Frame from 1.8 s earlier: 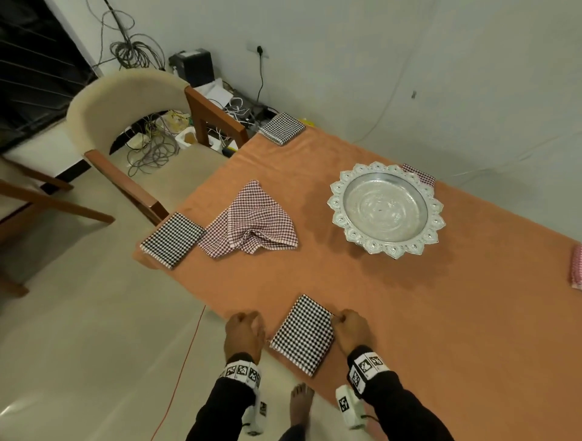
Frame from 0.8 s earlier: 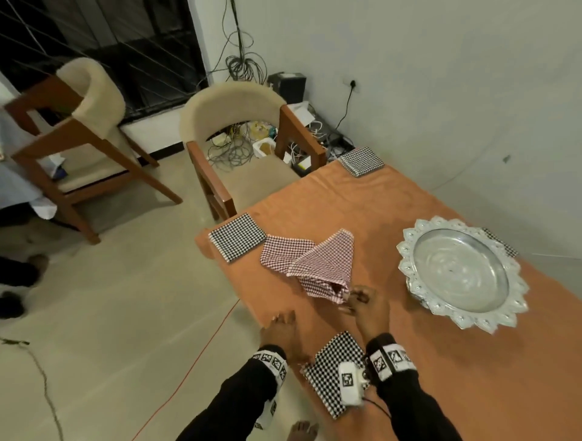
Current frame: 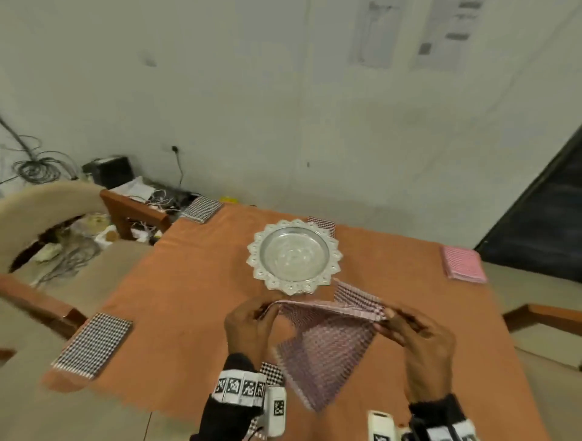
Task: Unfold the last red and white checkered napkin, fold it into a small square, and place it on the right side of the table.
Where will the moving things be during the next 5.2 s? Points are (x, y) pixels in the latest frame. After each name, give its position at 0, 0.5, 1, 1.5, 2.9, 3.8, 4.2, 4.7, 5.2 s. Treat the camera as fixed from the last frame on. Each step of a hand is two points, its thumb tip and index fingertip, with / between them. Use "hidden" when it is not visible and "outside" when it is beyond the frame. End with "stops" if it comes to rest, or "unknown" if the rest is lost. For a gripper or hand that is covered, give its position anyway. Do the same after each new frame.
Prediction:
dark red and white checkered napkin: (327, 341) (469, 354) (527, 375) (487, 402) (437, 408) (445, 399) (440, 399) stops
left hand: (277, 308)/(278, 299) (400, 307)/(400, 303) (400, 334)/(398, 325) (361, 331)/(355, 327) outside (397, 364)/(397, 341) (394, 361)/(388, 335) (360, 352)/(344, 327) (403, 387)/(391, 367)
right hand: (390, 311)/(390, 304) (556, 390)/(560, 385) outside (574, 380)/(568, 381) outside (412, 367)/(415, 348) (408, 362)/(418, 344) (494, 389)/(510, 373) (433, 398)/(438, 377)

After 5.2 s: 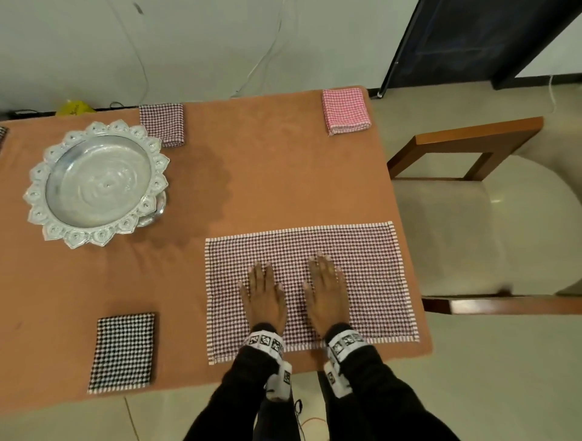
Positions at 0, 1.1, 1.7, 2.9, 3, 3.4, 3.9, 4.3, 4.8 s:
dark red and white checkered napkin: (307, 289) (307, 288) (313, 288) (316, 319) stops
left hand: (278, 284)/(269, 265) (245, 314)/(219, 292) (223, 252)/(219, 233) (225, 356)/(227, 350) (224, 363)/(226, 356) (219, 366)/(221, 359) (223, 373)/(222, 362) (285, 324)/(283, 297) (293, 320)/(284, 290)
right hand: (306, 283)/(313, 259) (383, 299)/(398, 274) (386, 239)/(382, 226) (421, 325)/(422, 313) (418, 332)/(422, 321) (415, 339)/(420, 332) (418, 333)/(421, 332) (319, 319)/(319, 297) (296, 318)/(305, 289)

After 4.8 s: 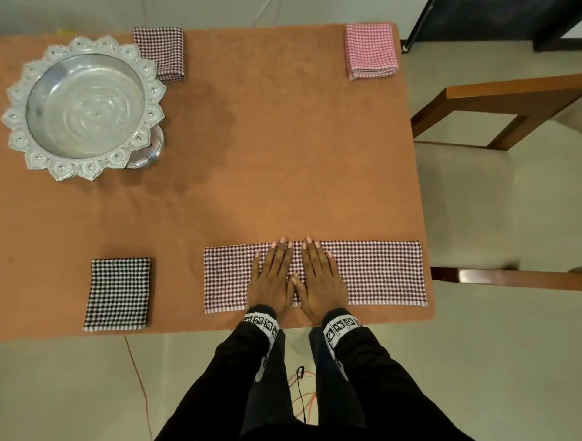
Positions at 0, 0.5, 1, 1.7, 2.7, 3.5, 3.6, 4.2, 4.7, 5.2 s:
dark red and white checkered napkin: (315, 275) (314, 273) (318, 274) (320, 273) (271, 271) (255, 277) (257, 276) (306, 261) (334, 254) (338, 255)
left hand: (293, 277)/(286, 246) (242, 279)/(216, 250) (246, 278)/(226, 251) (303, 290)/(297, 256) (247, 256)/(249, 262) (216, 278)/(205, 281) (215, 277)/(203, 280) (266, 265)/(256, 262) (282, 253)/(285, 246) (306, 256)/(296, 225)
right hand: (297, 275)/(308, 246) (382, 270)/(408, 245) (397, 267)/(409, 244) (407, 254)/(414, 252) (246, 276)/(247, 261) (299, 278)/(298, 268) (311, 277)/(317, 270) (349, 264)/(352, 257) (356, 258)/(358, 237) (322, 259)/(336, 228)

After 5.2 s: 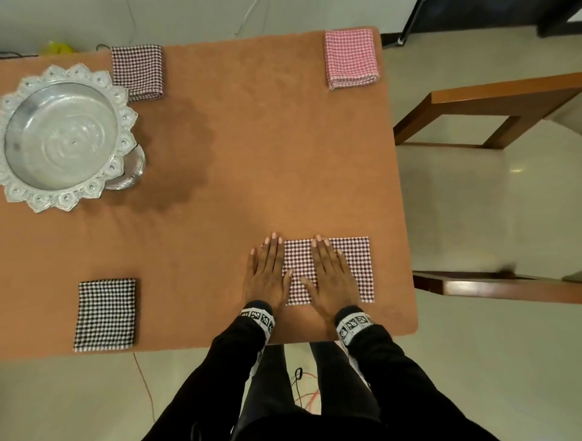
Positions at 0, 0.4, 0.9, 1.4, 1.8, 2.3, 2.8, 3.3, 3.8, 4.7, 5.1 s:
dark red and white checkered napkin: (320, 271) (320, 270) (318, 270) (318, 271) (292, 275) (287, 273) (284, 274) (286, 273) (287, 272) (285, 273) (293, 274)
left hand: (289, 272)/(277, 242) (290, 272)/(277, 242) (298, 296)/(299, 268) (286, 290)/(290, 264) (279, 278)/(279, 272) (270, 276)/(267, 278) (247, 278)/(252, 263) (274, 270)/(266, 241) (280, 271)/(269, 241) (271, 283)/(264, 288) (277, 281)/(277, 280)
right hand: (303, 276)/(317, 243) (342, 271)/(364, 241) (363, 267)/(374, 248) (361, 273)/(365, 266) (305, 280)/(312, 255) (277, 296)/(281, 265) (305, 290)/(299, 272) (277, 268)/(285, 241) (291, 267)/(310, 239) (295, 288)/(298, 288) (307, 289)/(308, 274)

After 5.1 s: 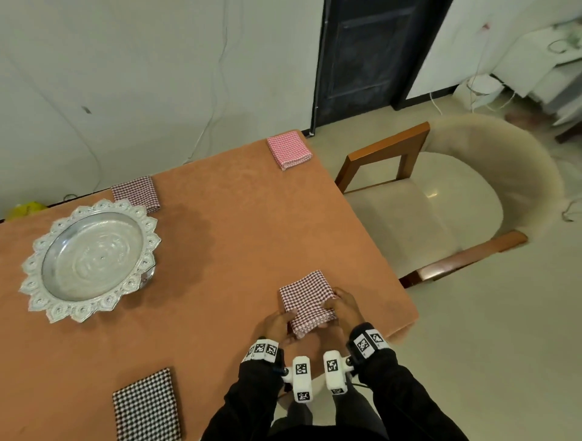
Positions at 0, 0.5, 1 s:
dark red and white checkered napkin: (308, 303) (377, 287) (380, 296)
left hand: (298, 315)/(297, 316) (371, 304)/(361, 298) (367, 321)/(364, 312)
right hand: (324, 308)/(320, 298) (398, 296)/(393, 278) (409, 307)/(399, 289)

